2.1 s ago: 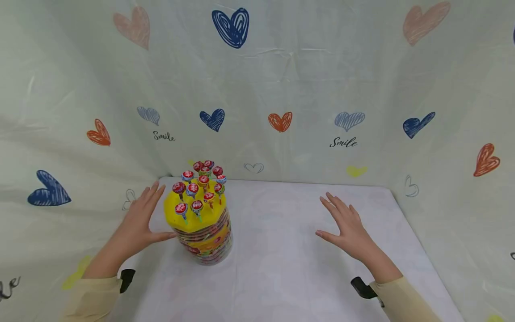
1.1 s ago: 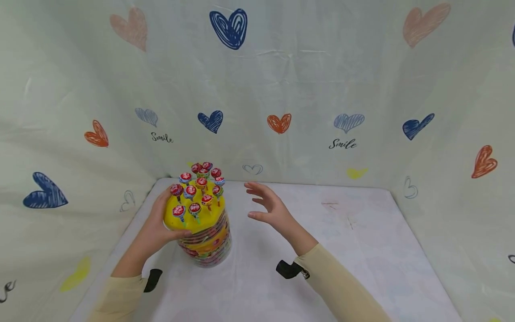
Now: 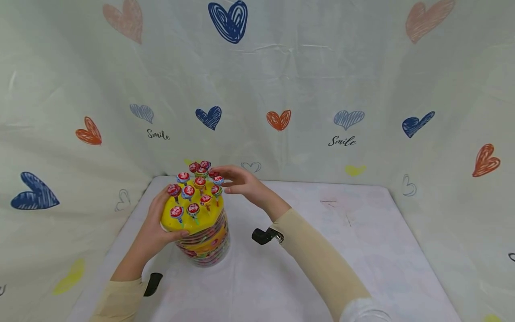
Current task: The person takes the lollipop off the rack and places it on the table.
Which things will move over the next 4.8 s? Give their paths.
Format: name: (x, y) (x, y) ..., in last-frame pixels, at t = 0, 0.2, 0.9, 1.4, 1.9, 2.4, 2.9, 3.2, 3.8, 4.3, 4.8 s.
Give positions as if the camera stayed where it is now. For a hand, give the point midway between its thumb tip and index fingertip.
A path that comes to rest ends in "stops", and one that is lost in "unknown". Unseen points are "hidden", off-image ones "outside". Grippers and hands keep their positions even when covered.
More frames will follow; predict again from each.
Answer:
dark red lollipop with yellow stick: (213, 174) (213, 173) (239, 162) (254, 184) (259, 203) (261, 213) (260, 217) stops
right hand: (215, 180) (214, 179) (235, 168) (250, 190) (254, 208) (256, 218) (255, 222) (256, 222) (257, 220) (252, 203) (231, 189)

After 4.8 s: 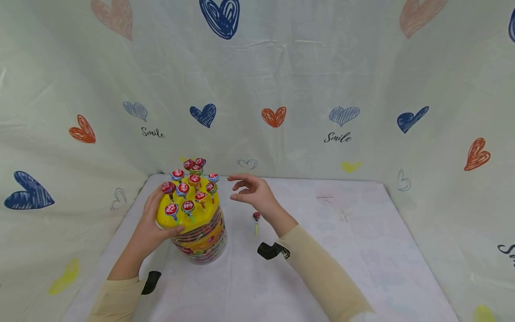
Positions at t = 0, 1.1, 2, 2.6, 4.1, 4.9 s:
blue lollipop: (213, 178) (212, 178) (240, 181) (258, 198) (265, 216) (265, 216)
right hand: (226, 187) (209, 188) (236, 187) (254, 203) (261, 220) (261, 220)

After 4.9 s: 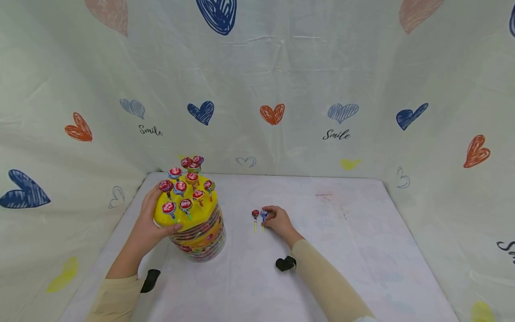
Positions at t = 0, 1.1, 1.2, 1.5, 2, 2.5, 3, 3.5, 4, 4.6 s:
green lollipop with red stick: (209, 185) (209, 185) (209, 185) (209, 185) (207, 186) (207, 185) (229, 176) (251, 181) (270, 188) (278, 202)
right hand: (260, 218) (233, 200) (231, 200) (220, 198) (207, 201) (206, 199) (226, 187) (248, 189) (268, 196) (275, 208)

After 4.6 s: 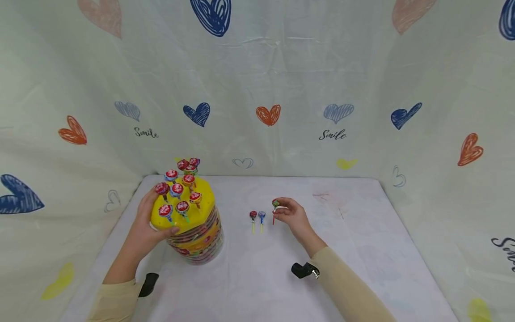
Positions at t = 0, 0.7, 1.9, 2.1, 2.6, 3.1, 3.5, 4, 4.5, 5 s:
green lollipop with red stick: (276, 203) (272, 213) stops
right hand: (273, 209) (268, 219) (265, 219) (265, 219) (260, 204) (234, 203) (215, 205) (199, 208) (193, 212) (192, 211)

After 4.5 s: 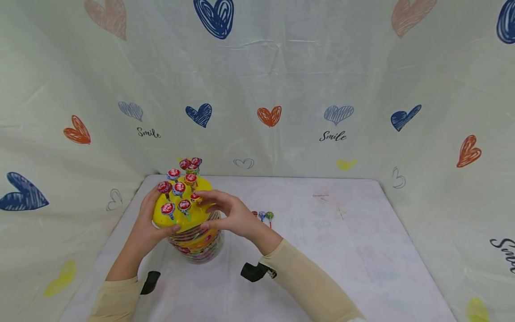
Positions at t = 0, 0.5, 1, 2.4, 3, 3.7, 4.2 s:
orange lollipop: (196, 197) (195, 197) (196, 195) (271, 198) (281, 209) (280, 214) (278, 215)
right hand: (195, 211) (193, 210) (194, 204) (267, 203) (276, 213) (275, 219) (273, 220)

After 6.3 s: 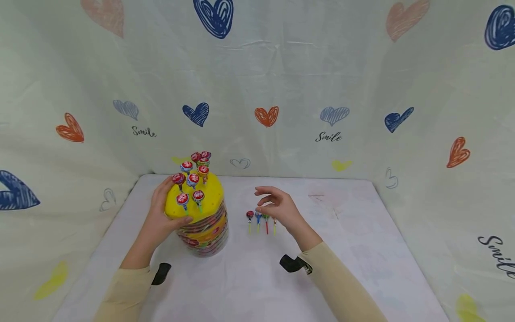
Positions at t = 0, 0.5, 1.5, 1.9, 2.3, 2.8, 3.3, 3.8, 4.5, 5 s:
lollipop tub with yellow rack lid: (199, 214) (206, 210) stops
green lollipop with green stick: (199, 196) (199, 196) (209, 190) (226, 177) (251, 177) (278, 188) (290, 200) (291, 211) (285, 215) (283, 215)
left hand: (178, 198) (188, 194) unknown
right hand: (253, 200) (227, 200) (208, 203) (222, 191) (246, 189) (273, 198) (287, 207) (287, 215) (280, 221) (278, 221)

